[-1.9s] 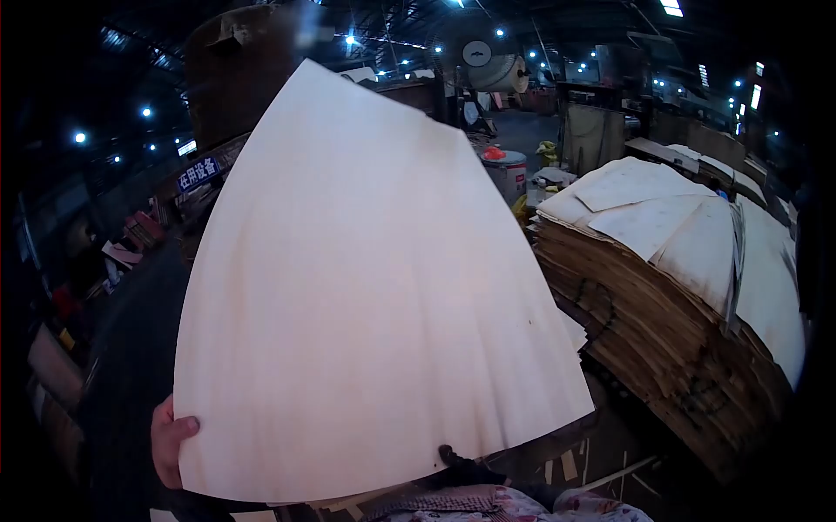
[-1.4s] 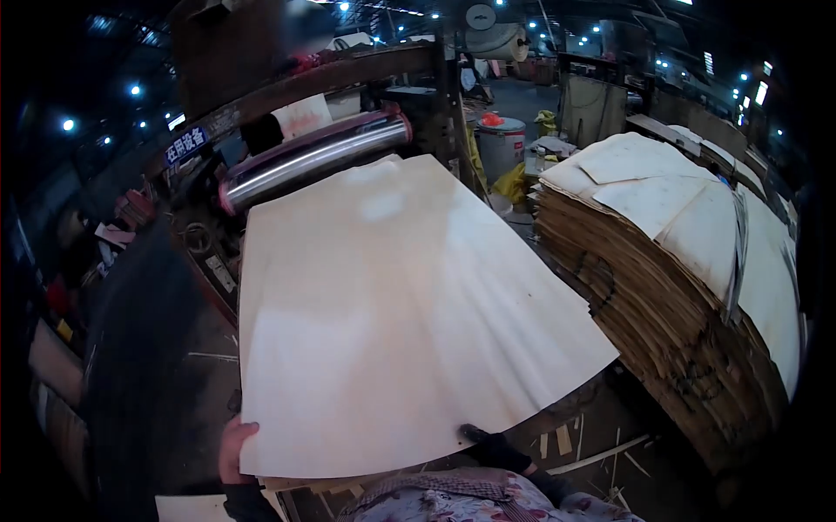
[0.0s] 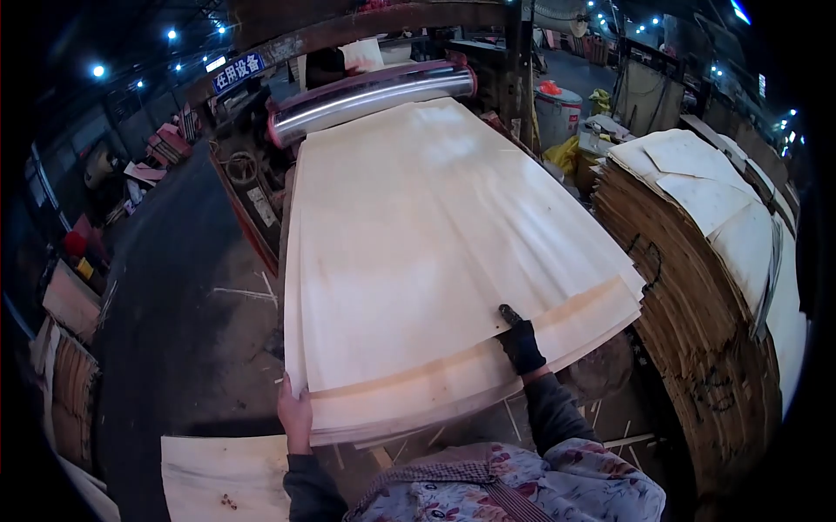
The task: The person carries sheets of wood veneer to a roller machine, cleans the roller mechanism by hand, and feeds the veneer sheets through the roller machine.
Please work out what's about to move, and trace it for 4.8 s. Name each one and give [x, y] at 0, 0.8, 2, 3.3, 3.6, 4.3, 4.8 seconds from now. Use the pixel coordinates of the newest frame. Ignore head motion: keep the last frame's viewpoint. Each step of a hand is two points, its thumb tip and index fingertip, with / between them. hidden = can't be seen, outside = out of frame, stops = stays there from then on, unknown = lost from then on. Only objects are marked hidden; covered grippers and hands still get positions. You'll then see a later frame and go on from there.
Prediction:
pale wood veneer sheet: [425, 228] [423, 149] [419, 167] [367, 113] [367, 113] hidden hidden
pale wood veneer sheet: [451, 369] [450, 299] [443, 358] [385, 213] [396, 158] [379, 113] [379, 113]
pale wood veneer sheet: hidden hidden hidden hidden [429, 358] [429, 250] [398, 231]
left hand: [303, 392]/[283, 374] [323, 390]/[315, 371] [281, 351]/[286, 339] [232, 327]/[224, 300] [300, 378]/[288, 369] [308, 387]/[297, 361] [242, 333]/[233, 302]
right hand: [494, 331]/[499, 308] [458, 209]/[455, 202] [506, 290]/[507, 280] [523, 336]/[507, 341] [502, 253]/[492, 265] [452, 307]/[431, 309] [526, 343]/[505, 352]

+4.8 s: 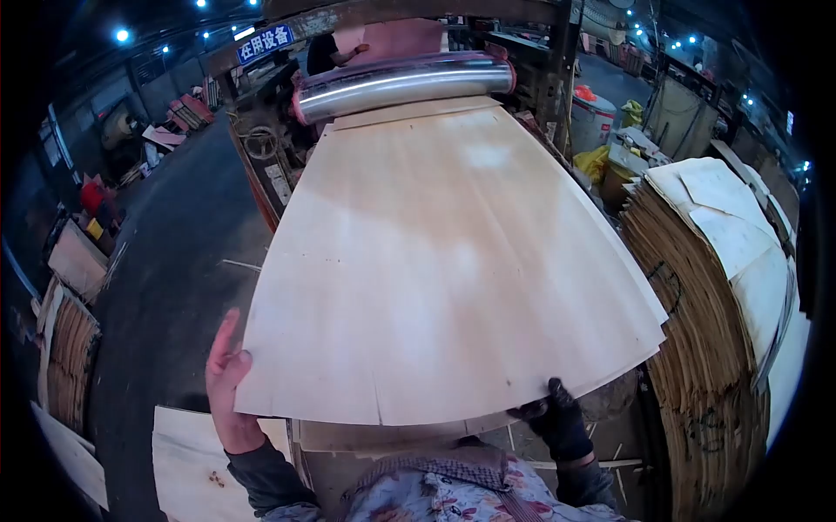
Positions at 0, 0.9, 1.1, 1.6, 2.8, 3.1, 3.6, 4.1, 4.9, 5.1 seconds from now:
pale wood veneer sheet: [438, 254] [442, 127] [442, 127] [442, 127] [442, 127] hidden hidden hidden hidden hidden
pale wood veneer sheet: hidden [460, 297] [458, 275] [435, 253] [426, 120] [426, 120] hidden hidden hidden hidden
pale wood veneer sheet: hidden hidden hidden hidden [461, 267] [469, 245] [457, 155] [424, 114] stops
pale wood veneer sheet: hidden hidden hidden hidden hidden hidden [459, 326] [477, 323] [459, 251] [441, 256]
left hand: [249, 358]/[240, 315] [306, 394]/[298, 379] [290, 394]/[287, 368] [226, 349]/[225, 318] [274, 370]/[275, 342] [247, 349]/[255, 330] [328, 397]/[302, 377] [302, 394]/[296, 367] [303, 392]/[288, 347] [290, 380]/[279, 325]
right hand: [552, 383]/[528, 388] [457, 277]/[439, 275] [470, 386]/[447, 391] [545, 378]/[530, 383] [504, 426]/[487, 427] [525, 393]/[528, 387] [479, 226]/[470, 231] [480, 266]/[465, 264] [487, 381]/[463, 382] [531, 406]/[510, 413]

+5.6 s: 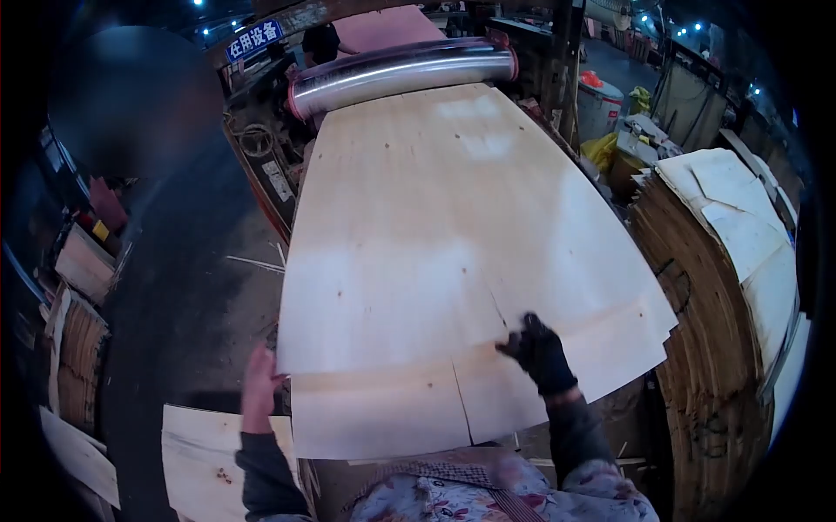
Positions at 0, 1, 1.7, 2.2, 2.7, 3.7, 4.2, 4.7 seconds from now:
pale wood veneer sheet: [438, 222] [411, 114] [411, 114] hidden hidden hidden hidden hidden
pale wood veneer sheet: [451, 405] [434, 290] [444, 157] [399, 110] [399, 110] [399, 110] [399, 110] hidden
pale wood veneer sheet: hidden hidden [463, 350] [459, 285] [441, 259] [444, 224] stops
left hand: [266, 354]/[263, 342] [253, 386]/[237, 339] [348, 400]/[322, 381] [326, 398]/[312, 373] [284, 374]/[279, 337] [474, 344]/[466, 321] [473, 346]/[466, 322] [578, 311]/[569, 286]
right hand: [530, 316]/[526, 327] [508, 430]/[490, 432] [461, 234]/[449, 234] [468, 362]/[450, 362] [507, 414]/[510, 402] [529, 442]/[523, 427] [720, 397]/[715, 388] [716, 206]/[715, 194]

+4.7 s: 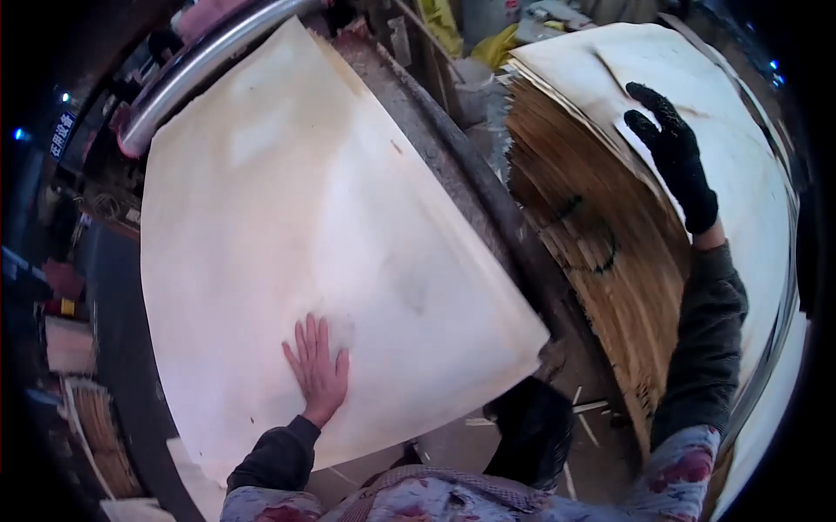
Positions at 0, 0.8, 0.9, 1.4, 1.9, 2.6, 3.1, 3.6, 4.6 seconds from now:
left hand: [343, 354]/[319, 323] [451, 254]/[420, 237] [494, 123]/[451, 118] outside [217, 46]/[237, 50] [134, 35]/[159, 30] unknown
right hand: [635, 126]/[631, 96] [601, 121]/[598, 83] [599, 121]/[597, 83] [594, 132]/[614, 111] [605, 152]/[627, 134] [550, 106]/[547, 111] unknown

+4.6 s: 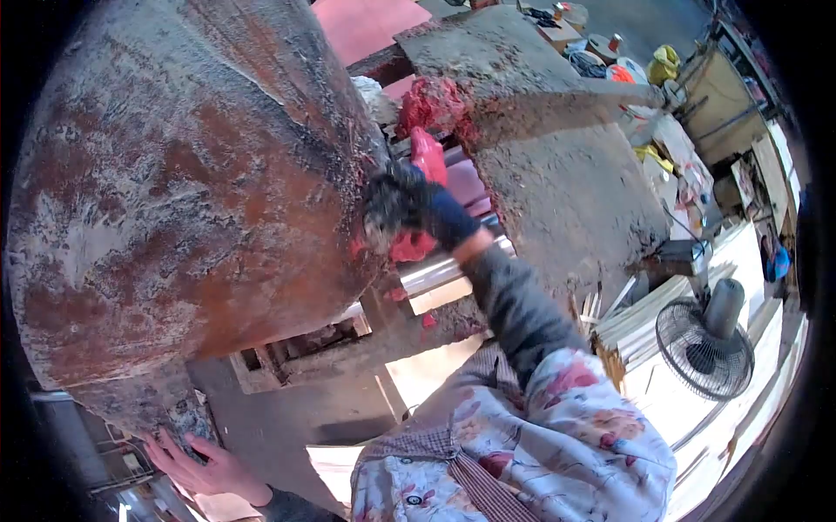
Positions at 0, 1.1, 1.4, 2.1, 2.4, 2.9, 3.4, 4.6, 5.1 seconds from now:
glue-caked cloth spout with dark end: [388, 213] [440, 113] [441, 99] [438, 86] [436, 85] [436, 86] [438, 83] [438, 82] [442, 77]
left hand: [179, 435]/[157, 430] [183, 459]/[162, 443] [176, 438]/[153, 431] [172, 440]/[157, 432] stops
right hand: [403, 175]/[387, 182] [446, 94]/[443, 85] [446, 82]/[442, 66] [441, 80]/[435, 57] [435, 75]/[437, 58] [438, 73]/[439, 58] [436, 78]/[435, 55] [448, 83]/[438, 54] [457, 69]/[458, 59]

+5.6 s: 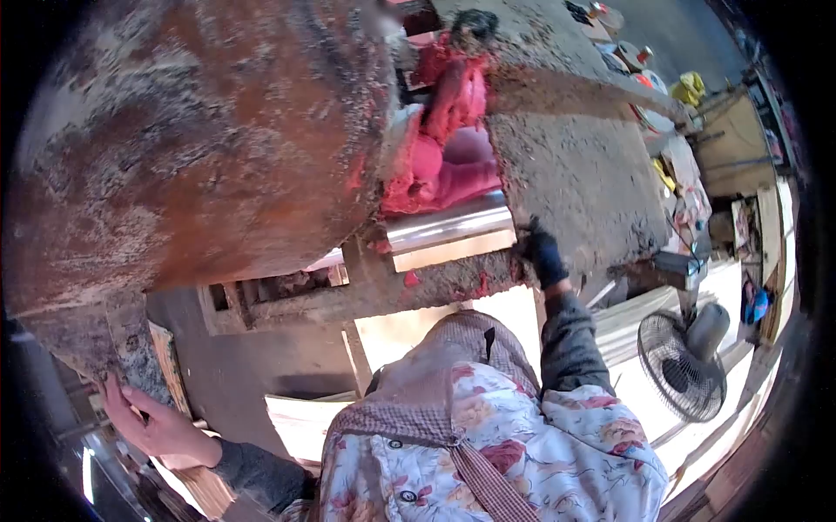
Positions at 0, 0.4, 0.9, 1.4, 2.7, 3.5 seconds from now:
left hand: [121, 387]/[108, 375] [129, 397]/[120, 384] [136, 402]/[123, 393] [134, 402]/[123, 394] [126, 395]/[115, 384] [125, 384]/[116, 373]
right hand: [534, 220]/[518, 225] [515, 316]/[507, 318] [534, 232]/[520, 227] [532, 271]/[522, 268] [565, 229]/[551, 231] [514, 12]/[513, 24]

